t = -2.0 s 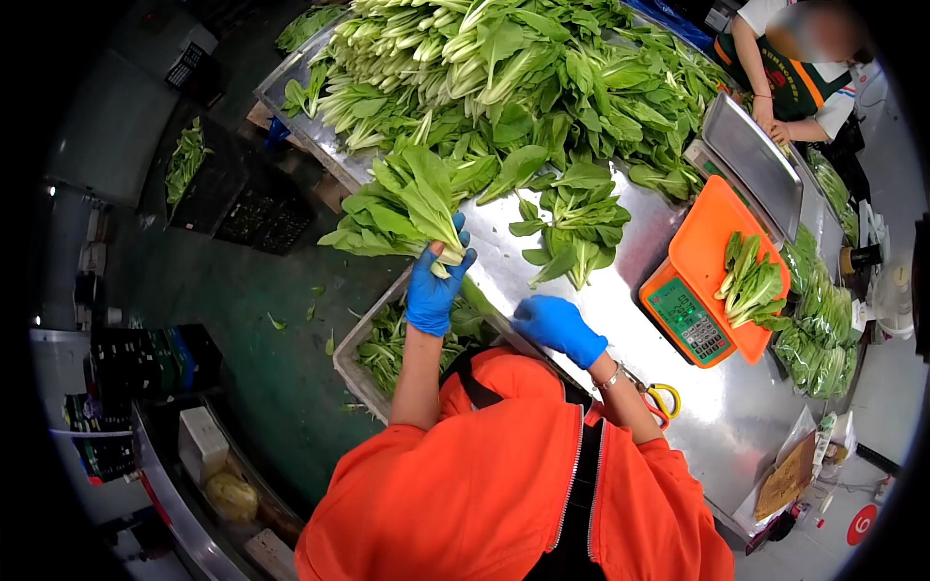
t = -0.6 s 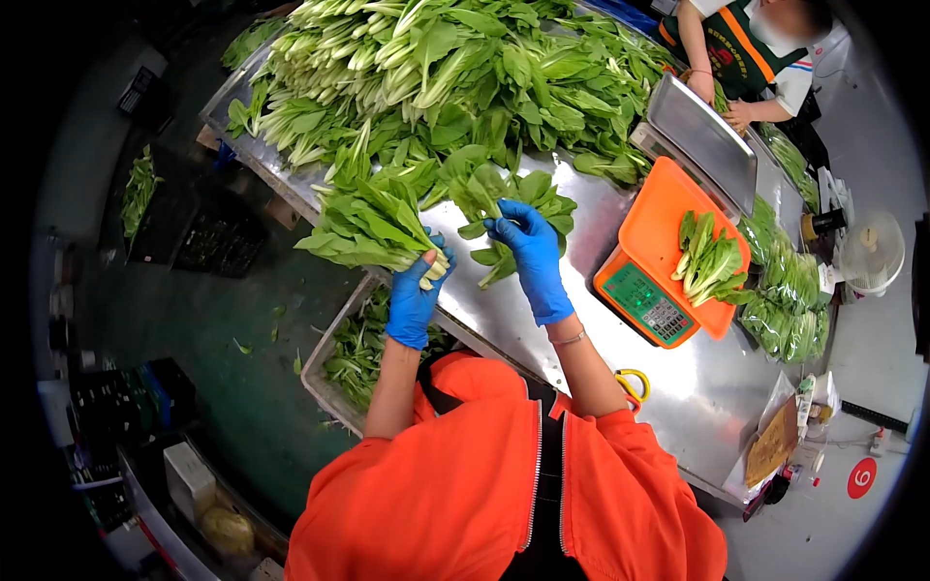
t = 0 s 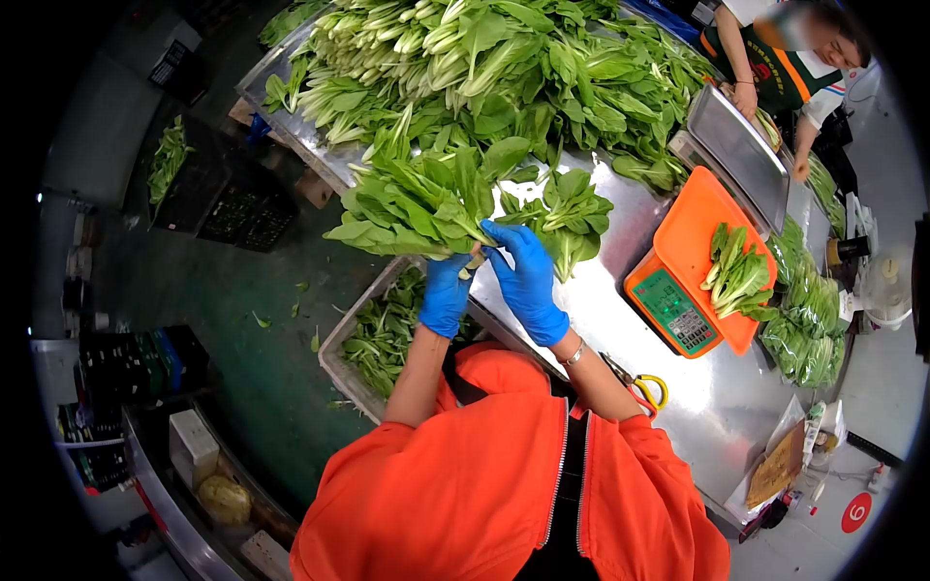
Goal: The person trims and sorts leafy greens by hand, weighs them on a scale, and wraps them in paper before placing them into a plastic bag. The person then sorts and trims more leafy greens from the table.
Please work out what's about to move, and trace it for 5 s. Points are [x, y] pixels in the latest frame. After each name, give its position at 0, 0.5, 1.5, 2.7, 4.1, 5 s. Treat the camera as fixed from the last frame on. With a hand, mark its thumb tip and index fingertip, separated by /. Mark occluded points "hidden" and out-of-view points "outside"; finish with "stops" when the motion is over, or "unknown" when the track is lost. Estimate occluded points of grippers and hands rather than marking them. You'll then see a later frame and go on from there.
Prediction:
large bunch of leafy greens: [407, 215] [401, 218] [420, 213] [408, 213] [430, 206] [432, 208]
small bok choy stalk: [471, 196] [500, 200] [463, 208] hidden hidden hidden
small bok choy stalk: hidden hidden [575, 223] [537, 227] [476, 196] [512, 197]
left hand: [472, 249]/[461, 223] [467, 244]/[463, 224] [474, 243]/[471, 227] [447, 240]/[451, 219] [488, 248]/[484, 227] [492, 246]/[484, 227]
right hand: [492, 250]/[490, 225] [513, 232]/[505, 225] [505, 242]/[503, 243] [574, 227]/[571, 214] [505, 249]/[505, 228] [511, 247]/[515, 246]

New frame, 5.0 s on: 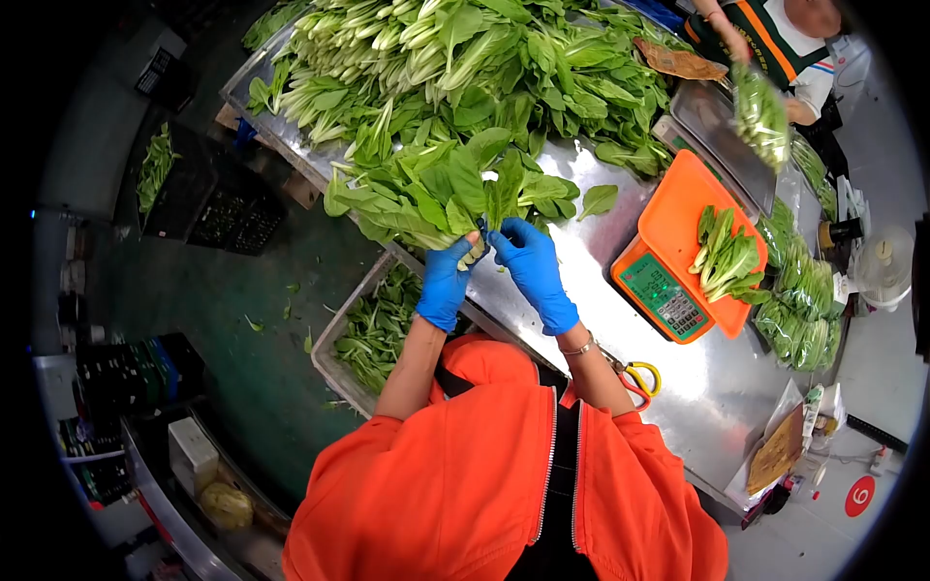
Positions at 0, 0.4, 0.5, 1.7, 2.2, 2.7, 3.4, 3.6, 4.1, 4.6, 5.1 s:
large bunch of leafy greens: [411, 200] [411, 201] [411, 201] [375, 206] [385, 209] [388, 203] [411, 201] [395, 208] [374, 206] [350, 220] [386, 211]
broad-leaved bok choy stalk: hidden hidden hidden hidden [550, 182] [534, 176] [532, 156] [447, 210] [393, 215] hidden hidden
small bok choy stalk: hidden hidden hidden hidden [511, 217] [511, 217] [511, 217] [511, 217] [511, 217] [511, 207] [522, 192]
left hand: [473, 236]/[464, 217] [476, 237]/[468, 220] [475, 237]/[467, 220] [416, 232]/[425, 216] [423, 232]/[434, 221] [431, 239]/[435, 222] [458, 232]/[458, 216] [464, 235]/[458, 218] [420, 233]/[420, 222] [388, 238]/[396, 226] [427, 236]/[429, 222]
right hand: [491, 235]/[496, 234] [486, 243]/[490, 233] [486, 242]/[490, 235] [519, 210]/[526, 202] [598, 184]/[602, 172] [550, 160]/[537, 151] [535, 197]/[525, 187] [480, 232]/[482, 208] [439, 263]/[437, 226] [506, 246]/[522, 230] [534, 222]/[530, 219]

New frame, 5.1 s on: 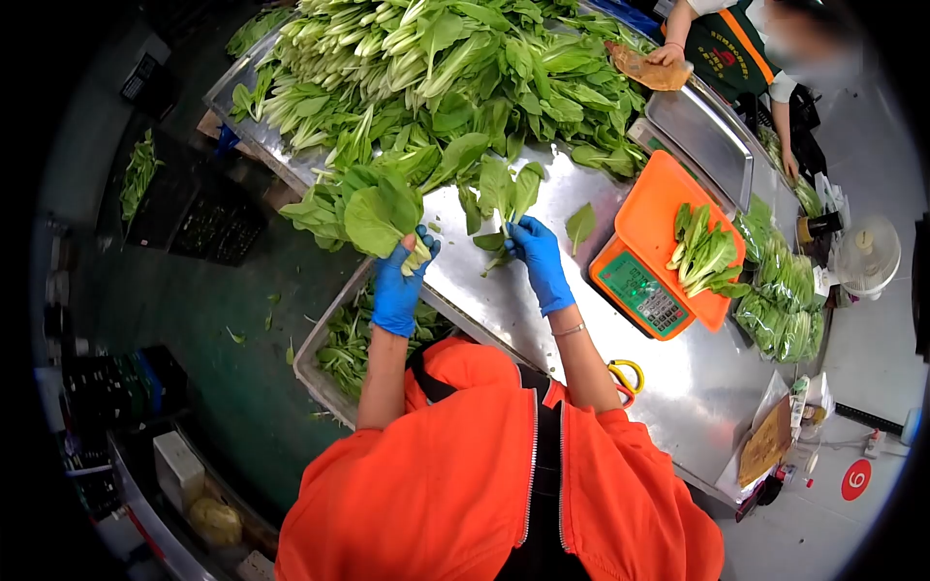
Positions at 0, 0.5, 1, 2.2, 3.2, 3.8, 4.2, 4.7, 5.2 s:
large bunch of leafy greens: [366, 214] [397, 214] [397, 214] [369, 210] [329, 230] [328, 230] [337, 225] [379, 206] [406, 207]
small bok choy stalk: [500, 193] [473, 189] [472, 198] hidden hidden hidden hidden hidden hidden
small bok choy stalk: hidden hidden hidden [514, 229] [360, 203] hidden hidden hidden hidden
long bok choy stalk: hidden hidden hidden hidden [486, 121] [486, 121] [486, 134] [519, 147] [438, 199]
loose oval green leaf: [580, 225] [580, 225] [580, 225] [580, 225] [580, 225] [471, 199] [476, 221] stops
clump of leaf scraps: hidden hidden hidden [476, 203] [484, 217] [479, 285] [483, 293] stops
left hand: [406, 238]/[409, 224] [438, 242]/[447, 229] [432, 240]/[439, 229] [407, 237]/[419, 220] [360, 250]/[362, 233] [365, 250]/[361, 232] [373, 250]/[368, 230] [412, 238]/[412, 216] [413, 249]/[440, 232]
right hand: [512, 224]/[508, 221] [478, 228]/[479, 225] [461, 238]/[472, 237] [476, 231]/[468, 241] [483, 186]/[524, 156] [461, 226]/[476, 227] [475, 186]/[491, 183] [514, 206]/[500, 205] [471, 245]/[467, 259]

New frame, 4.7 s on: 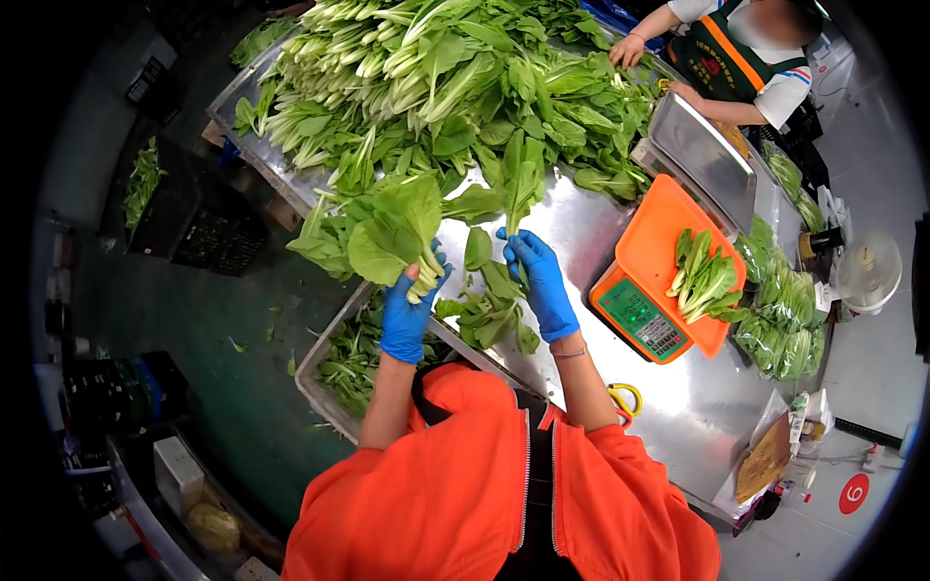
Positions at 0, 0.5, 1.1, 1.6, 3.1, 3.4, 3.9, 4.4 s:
large bunch of leafy greens: [381, 235] [408, 238] [395, 231] [394, 236] [402, 242] [408, 238] [420, 239] [380, 240]
long bok choy stalk: [520, 180] [438, 234] [421, 224] [426, 230] [433, 230] [435, 231] hidden hidden
long bok choy stalk: [472, 205] [472, 205] [472, 205] [480, 219] [481, 223] [489, 224] [492, 224] [551, 252]
left hand: [413, 269]/[413, 244] [414, 280]/[441, 262] [410, 273]/[436, 254] [413, 276]/[438, 251] [416, 280]/[439, 260] [417, 278]/[440, 261] [429, 282]/[453, 268] [396, 268]/[415, 251]
right hand: [515, 238]/[501, 235] [472, 277]/[468, 290] [479, 297]/[491, 286] [491, 269]/[484, 266] [481, 276]/[481, 274] [481, 274]/[484, 276] [482, 276]/[490, 280] [516, 261]/[503, 266]

